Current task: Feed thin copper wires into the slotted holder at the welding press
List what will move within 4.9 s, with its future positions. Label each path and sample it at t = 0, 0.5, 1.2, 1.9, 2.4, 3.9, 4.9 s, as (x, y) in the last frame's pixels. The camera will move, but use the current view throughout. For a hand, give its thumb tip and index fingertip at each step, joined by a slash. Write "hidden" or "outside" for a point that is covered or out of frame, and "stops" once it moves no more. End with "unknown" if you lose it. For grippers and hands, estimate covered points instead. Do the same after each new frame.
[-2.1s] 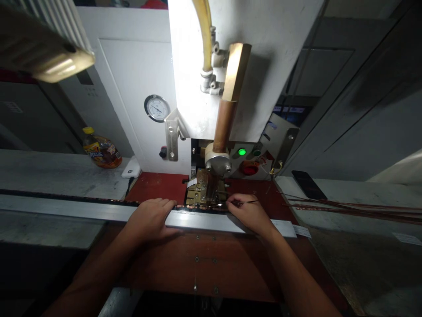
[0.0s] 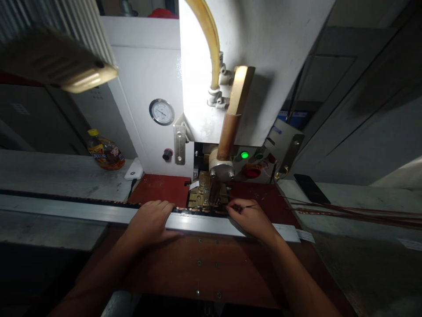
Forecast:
long aluminium holder with black slotted strip: (178, 220) (177, 220) (177, 220) (177, 224) (177, 227) (190, 229) (191, 230)
thin copper wire: (242, 207) (244, 206) (245, 207) (245, 212) (244, 215) (255, 215) (257, 215)
left hand: (180, 232)/(172, 213) (181, 232)/(172, 213) (181, 232)/(172, 213) (178, 234)/(171, 212) (179, 232)/(172, 212) (192, 234)/(184, 214) (194, 235)/(185, 214)
right hand: (229, 207)/(226, 213) (229, 207)/(227, 212) (229, 207)/(228, 212) (231, 208)/(230, 212) (232, 210)/(230, 213) (246, 210)/(243, 213) (248, 211)/(244, 212)

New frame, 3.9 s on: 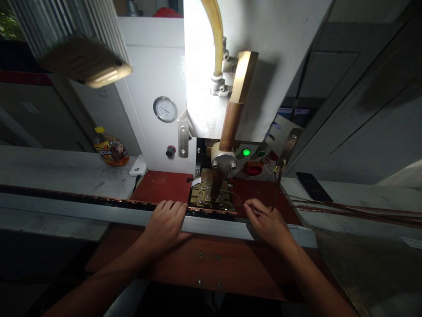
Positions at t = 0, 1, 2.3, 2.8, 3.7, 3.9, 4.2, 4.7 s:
thin copper wire: (256, 210) (257, 210) (255, 209) (255, 206) (254, 201) stops

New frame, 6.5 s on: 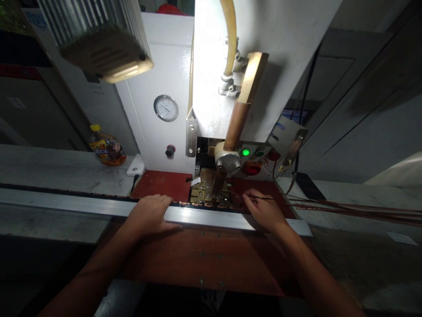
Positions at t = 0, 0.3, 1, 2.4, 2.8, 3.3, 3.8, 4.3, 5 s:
long aluminium holder with black slotted strip: (190, 215) (190, 215) (191, 214) (193, 215) (193, 215) (192, 215) (194, 220) (194, 221) (198, 222)
thin copper wire: (255, 197) (248, 197) (244, 202) (243, 203) (244, 202) (244, 203) (243, 210) (243, 210) (247, 211)
right hand: (245, 196)/(243, 200) (237, 197)/(236, 201) (231, 200)/(229, 203) (230, 200)/(229, 204) (231, 200)/(228, 203) (230, 200)/(228, 203) (232, 206)/(230, 208) (232, 206)/(230, 207) (237, 206)/(235, 208)

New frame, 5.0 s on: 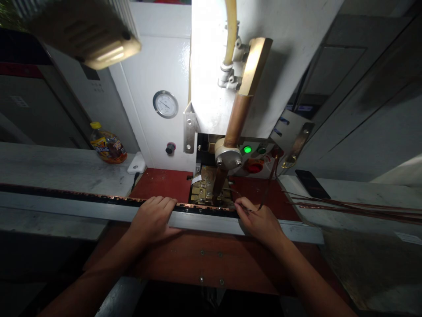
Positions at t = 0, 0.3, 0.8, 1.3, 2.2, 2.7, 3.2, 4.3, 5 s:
long aluminium holder with black slotted strip: (198, 220) (202, 220) (206, 221) (207, 222) (207, 219) (207, 217) stops
thin copper wire: (248, 210) (251, 209) (254, 209) (255, 210) (255, 207) (254, 204) (254, 202) stops
left hand: (184, 226)/(175, 208) (187, 227)/(179, 208) (194, 228)/(183, 208) (197, 228)/(185, 209) (198, 228)/(184, 210) (198, 226)/(183, 209) (198, 226)/(183, 209) (197, 226)/(183, 207) (189, 228)/(180, 200)
right hand: (238, 205)/(236, 206) (241, 205)/(239, 207) (246, 206)/(244, 208) (248, 206)/(245, 209) (247, 204)/(244, 206) (246, 202)/(242, 203) stops

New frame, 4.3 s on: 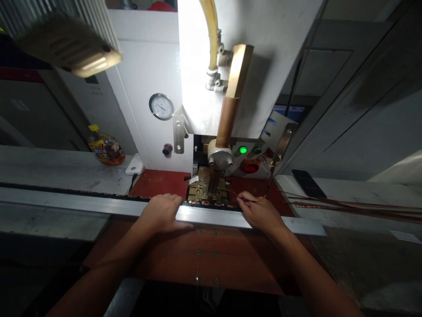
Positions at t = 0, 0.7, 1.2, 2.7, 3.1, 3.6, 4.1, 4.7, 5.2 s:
thin copper wire: (249, 200) (249, 200) (249, 200) (240, 199) (241, 199) (240, 198) (240, 199) stops
left hand: (192, 226)/(180, 207) (185, 228)/(177, 200) (180, 224)/(170, 205) stops
right hand: (240, 199)/(238, 202) (240, 200)/(238, 202) (240, 200)/(237, 203) (227, 198)/(225, 199) (227, 198)/(224, 200) (227, 198)/(225, 200) (227, 198)/(225, 201) stops

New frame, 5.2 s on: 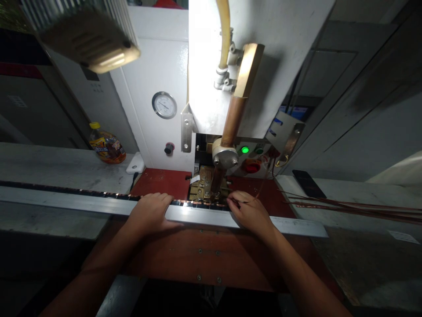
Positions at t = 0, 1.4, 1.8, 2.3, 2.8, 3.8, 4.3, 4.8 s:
long aluminium holder with black slotted strip: (204, 216) (214, 221) (218, 221) (221, 221) (222, 222) (221, 220) (220, 218) (220, 216)
thin copper wire: (242, 202) (247, 207) (250, 208) (252, 207) (253, 207) (253, 205) (252, 203) (251, 201)
left hand: (182, 224)/(172, 204) (192, 229)/(178, 208) (195, 229)/(181, 209) (198, 229)/(182, 210) (198, 229)/(183, 209) (199, 229)/(183, 210) stops
right hand: (229, 199)/(228, 203) (237, 203)/(235, 208) (241, 204)/(239, 208) (243, 204)/(240, 208) (243, 204)/(241, 208) (244, 202)/(240, 206) (243, 201)/(239, 205) (242, 199)/(240, 204)

